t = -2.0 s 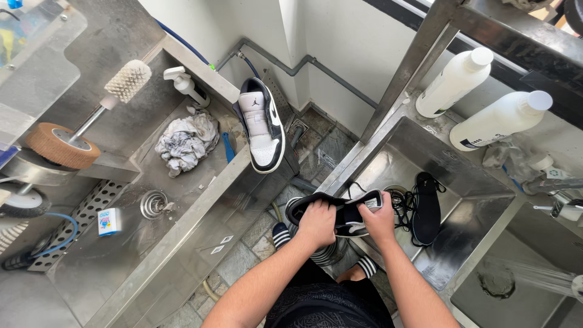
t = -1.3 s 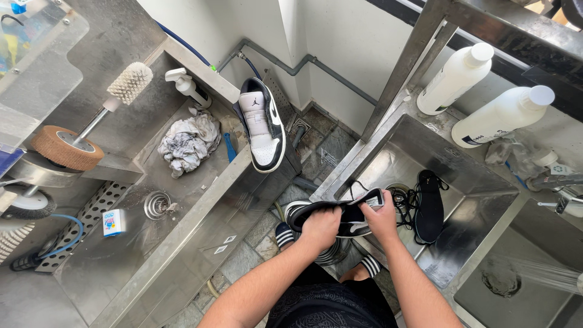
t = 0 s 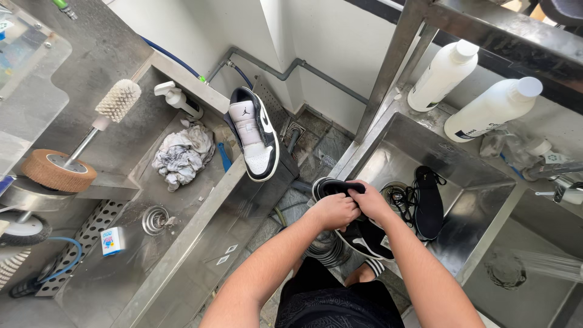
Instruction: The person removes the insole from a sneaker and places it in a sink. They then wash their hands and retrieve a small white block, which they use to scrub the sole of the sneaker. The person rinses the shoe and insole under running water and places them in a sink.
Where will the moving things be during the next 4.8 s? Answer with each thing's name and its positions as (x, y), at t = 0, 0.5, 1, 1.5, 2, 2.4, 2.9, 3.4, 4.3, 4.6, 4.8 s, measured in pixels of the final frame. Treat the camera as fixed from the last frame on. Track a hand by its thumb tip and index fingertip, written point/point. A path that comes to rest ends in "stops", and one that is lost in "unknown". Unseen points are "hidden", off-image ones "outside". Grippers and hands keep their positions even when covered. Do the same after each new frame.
black and white sneaker: (353, 221) (355, 225) (351, 227) (342, 218) (337, 209) (337, 211) (339, 216) (338, 217) (341, 214) (328, 213) (324, 213)
teal insole with black top: hidden (352, 198) (351, 204) (338, 200) (342, 192) (341, 196) (341, 194) (337, 197) (341, 236) (331, 201) (341, 207)
left hand: (341, 230)/(351, 213) (346, 223)/(345, 221) (331, 210)/(337, 198) (332, 203)/(330, 187) (339, 194)/(332, 192) (336, 191)/(332, 191) (340, 203)/(335, 197) (339, 205)/(334, 204) (338, 246)/(350, 237) (336, 204)/(333, 196) (343, 215)/(341, 201)
right hand: (349, 189)/(346, 185) (355, 191)/(352, 193) (352, 195)/(349, 189) (354, 189)/(358, 180) (349, 197)/(354, 190) (356, 202)/(356, 195) (365, 197)/(363, 191) (361, 186)/(372, 173) (378, 199)/(391, 197) (354, 192)/(382, 189) (348, 204)/(354, 202)

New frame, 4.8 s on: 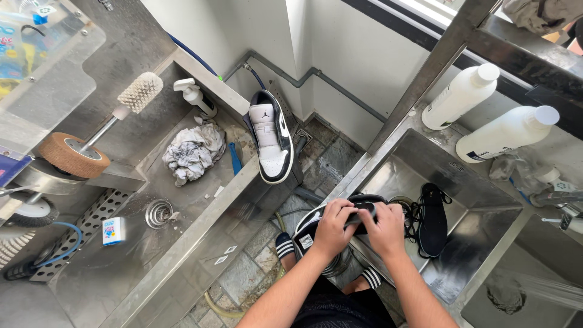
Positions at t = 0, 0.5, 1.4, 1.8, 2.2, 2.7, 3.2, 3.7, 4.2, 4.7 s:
teal insole with black top: (358, 215) (358, 217) (404, 217) (408, 213) (410, 208) (404, 192) stops
left hand: (356, 224)/(356, 211) (346, 240)/(334, 203) (361, 223)/(361, 215) (365, 211)/(374, 204) (362, 210)/(369, 206) (361, 210)/(362, 206) (368, 213)/(366, 207) (364, 208)/(365, 204) (350, 214)/(353, 212) (368, 206)/(369, 203)
right hand: (361, 214)/(366, 213) (370, 210)/(369, 204) (407, 226)/(412, 233) (415, 226)/(413, 221) (421, 223)/(421, 210) (393, 218)/(409, 197) (381, 203)/(383, 187) stops

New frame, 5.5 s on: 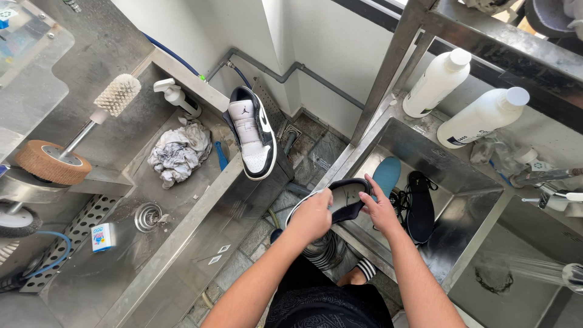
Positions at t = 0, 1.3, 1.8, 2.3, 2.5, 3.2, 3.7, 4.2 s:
black and white sneaker: (330, 203) (368, 227) (401, 226) (356, 209) (337, 202) (341, 197) (331, 199) (342, 204)
left hand: (325, 209)/(328, 201) (325, 183)/(307, 158) (381, 242)/(367, 176) (345, 227)/(343, 195) (329, 234)/(318, 194) (331, 210)/(335, 188) (325, 224)/(327, 213) (283, 287)/(270, 269)
right hand: (361, 194)/(365, 175) (407, 250)/(412, 239) (395, 268)/(436, 246) (361, 250)/(380, 236) (344, 241)/(366, 229) (319, 231)/(324, 225) (323, 228)/(327, 227) (328, 223)/(331, 227)

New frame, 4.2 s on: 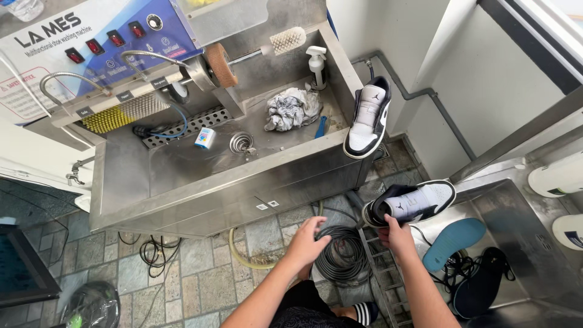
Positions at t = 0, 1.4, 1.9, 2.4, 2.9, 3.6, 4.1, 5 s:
black and white sneaker: (410, 204) (406, 187) stops
left hand: (329, 238)/(324, 220) outside outside outside outside outside outside outside
right hand: (387, 215)/(386, 222) outside outside outside outside outside outside outside

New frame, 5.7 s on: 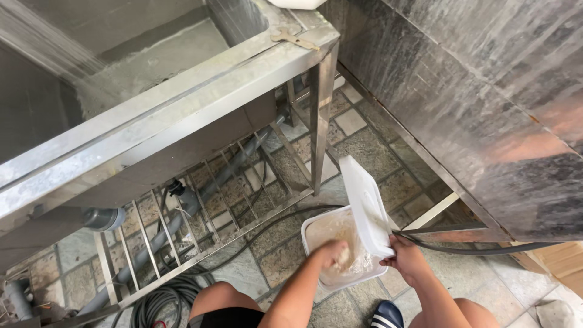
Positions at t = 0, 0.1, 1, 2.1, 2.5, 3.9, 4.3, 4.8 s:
white square plastic lid: (366, 206) (363, 214) (315, 235) (138, 62) stops
handful of white powder: (343, 255) (333, 239) (205, 230) hidden hidden hidden hidden hidden
left hand: (350, 246)/(352, 252) (341, 235)/(343, 232) (216, 190)/(201, 216) (32, 62)/(42, 85) (103, 67)/(112, 91) (102, 74)/(105, 87) (99, 72)/(103, 85) (114, 76)/(117, 88)
right hand: (392, 238)/(383, 239) (392, 241)/(386, 242) (341, 245)/(357, 227) (211, 107)/(215, 105) (212, 87)/(212, 86) outside outside outside

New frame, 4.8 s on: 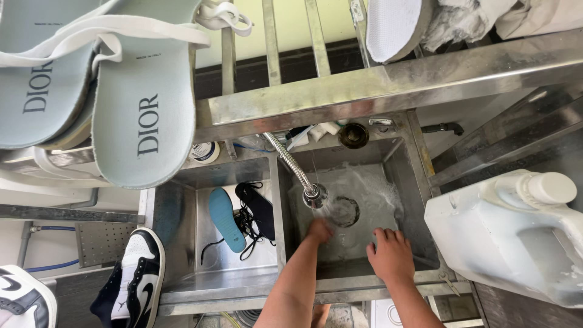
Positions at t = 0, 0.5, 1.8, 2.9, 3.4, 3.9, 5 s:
left hand: (331, 225)/(328, 227) (321, 220)/(318, 221) (316, 212)/(307, 202) (331, 225)/(325, 221) (326, 227)/(317, 225) (343, 212)/(344, 196) (311, 228)/(301, 217)

